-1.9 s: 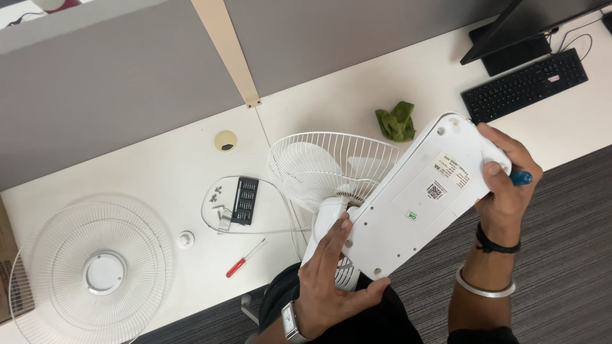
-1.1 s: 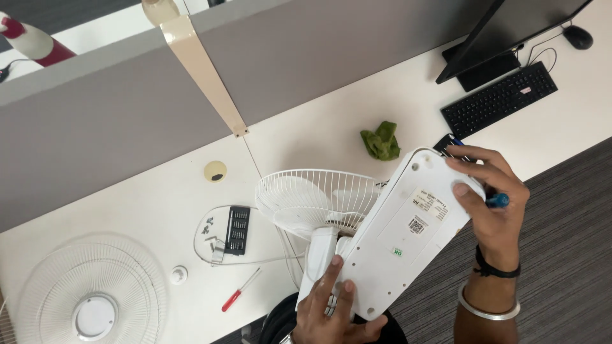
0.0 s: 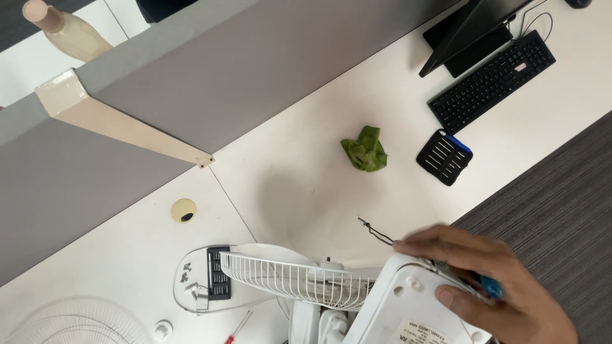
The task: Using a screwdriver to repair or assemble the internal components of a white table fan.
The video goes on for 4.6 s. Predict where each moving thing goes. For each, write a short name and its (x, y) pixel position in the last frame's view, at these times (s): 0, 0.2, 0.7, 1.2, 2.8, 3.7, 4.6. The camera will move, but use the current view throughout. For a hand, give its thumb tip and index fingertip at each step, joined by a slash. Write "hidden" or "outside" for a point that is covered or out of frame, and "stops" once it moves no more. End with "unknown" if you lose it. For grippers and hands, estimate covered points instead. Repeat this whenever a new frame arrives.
white table fan: (363, 308) (366, 324) outside outside (360, 317) (362, 315) outside
blue-handled screwdriver: (481, 282) (483, 294) (452, 249) (484, 275) hidden hidden outside
right hand: (437, 287)/(408, 242) (442, 292)/(412, 251) (424, 262)/(394, 241) (421, 294)/(408, 247) (434, 331)/(429, 298) outside/(429, 339) outside/(417, 328)

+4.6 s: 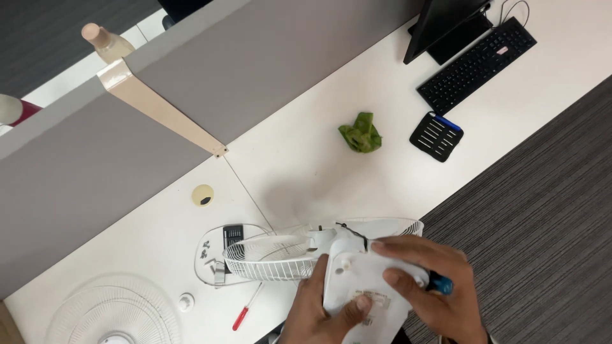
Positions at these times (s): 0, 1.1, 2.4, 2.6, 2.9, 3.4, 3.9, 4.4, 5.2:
white table fan: (349, 277) (319, 229) (325, 243) (333, 273) (340, 293) (350, 291) (346, 290) (345, 289) (340, 280)
blue-handled screwdriver: (437, 282) (377, 241) (376, 217) (411, 244) (426, 302) outside outside outside (415, 286)
left hand: (367, 293)/(356, 259) (322, 155)/(325, 143) (331, 215)/(323, 168) (343, 273)/(338, 205) (358, 336)/(350, 253) outside/(350, 283) outside/(346, 312) outside/(351, 309) (364, 293)/(351, 261)
right hand: (387, 270)/(380, 245) (346, 242)/(356, 201) (358, 207)/(368, 173) (385, 230)/(371, 210) (399, 287)/(385, 261) (415, 338)/(381, 281) outside/(374, 321) outside/(376, 313) (390, 269)/(384, 220)

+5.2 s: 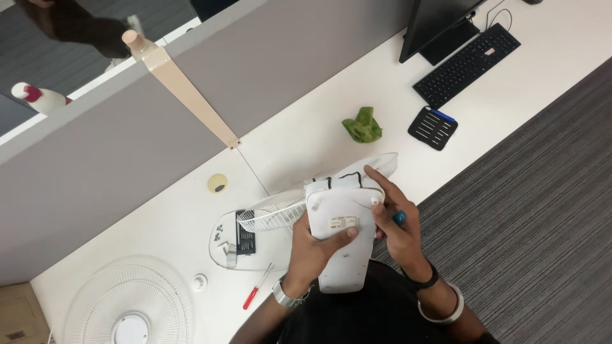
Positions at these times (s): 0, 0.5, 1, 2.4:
white table fan: (335, 222) (332, 217) (327, 207) (318, 210)
blue-handled screwdriver: (397, 220) (390, 198) (393, 182) (391, 179)
left hand: (355, 232)/(344, 210) (351, 210)/(343, 190) (351, 198)/(342, 173) (340, 200)/(333, 176)
right hand: (375, 204)/(370, 171) (370, 178)/(362, 150) (372, 165)/(367, 141) (364, 169)/(358, 146)

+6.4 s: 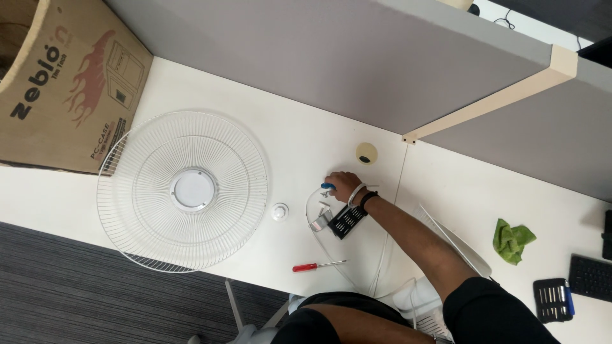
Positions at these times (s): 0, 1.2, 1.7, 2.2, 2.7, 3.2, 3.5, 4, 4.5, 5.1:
blue-handled screwdriver: (331, 186) (333, 196) (337, 186) (334, 189) outside outside outside outside outside outside
right hand: (331, 192)/(328, 185) (336, 201)/(339, 202) (333, 191)/(334, 194) (338, 194)/(342, 191) outside outside outside outside outside outside

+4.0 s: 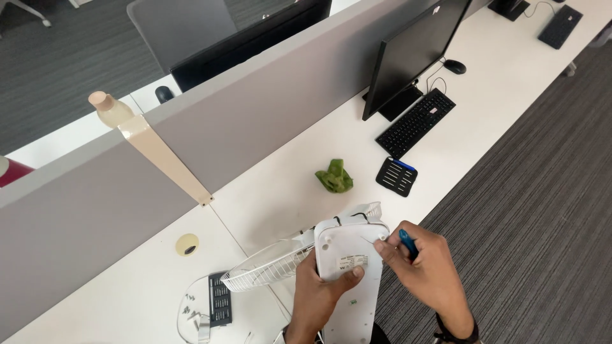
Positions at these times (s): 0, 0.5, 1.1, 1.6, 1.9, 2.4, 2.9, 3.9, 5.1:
white table fan: (330, 268) (334, 273) (336, 278) (336, 279) (335, 277) (333, 277) (335, 278) (346, 276) (361, 286)
blue-handled screwdriver: (408, 245) (429, 238) (468, 268) (447, 261) (426, 280) (416, 274) (410, 270) (432, 259) (437, 269)
small metal screw: (380, 241) (379, 235) (377, 233) (386, 247) (385, 249) (386, 252) (389, 256) hidden hidden
left hand: (362, 268)/(349, 251) (361, 265)/(352, 246) (360, 263)/(351, 246) (361, 265)/(352, 247) (360, 264)/(351, 246) (360, 264)/(351, 243) (361, 265)/(352, 245) (382, 269)/(372, 250) (392, 280)/(385, 257)
right hand: (378, 245)/(393, 255) (429, 231)/(415, 237) (502, 281)/(488, 275) (461, 275)/(457, 267) (419, 273)/(435, 266) (422, 297)/(435, 279) (416, 285)/(430, 279) (450, 278)/(456, 275) (449, 290)/(454, 269)

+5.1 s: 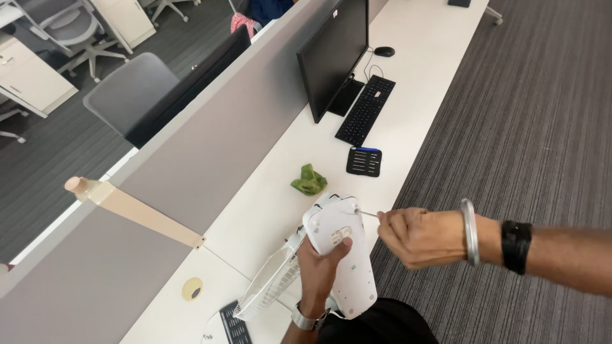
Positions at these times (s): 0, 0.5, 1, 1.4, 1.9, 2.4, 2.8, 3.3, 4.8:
white table fan: (325, 256) (325, 257) (317, 270) (315, 259) (319, 263) (322, 260) (309, 262) (296, 260) (300, 262)
blue-handled screwdriver: (381, 217) (379, 216) (389, 270) (408, 299) (428, 309) (383, 260) (375, 258) (335, 201) (392, 240)
left hand: (348, 240)/(339, 224) (348, 241)/(338, 226) (350, 283)/(339, 258) (368, 294)/(346, 261) (371, 286)/(352, 261) (347, 295)/(345, 267) (347, 291)/(324, 272) (302, 249)/(283, 230) (326, 263)/(319, 249)
right hand: (396, 231)/(392, 211) (397, 235)/(385, 220) (416, 281)/(396, 269) (421, 321)/(419, 300) (435, 303)/(425, 310) (367, 276)/(357, 251) (354, 277)/(341, 262) (309, 230)/(300, 213) (388, 240)/(379, 225)

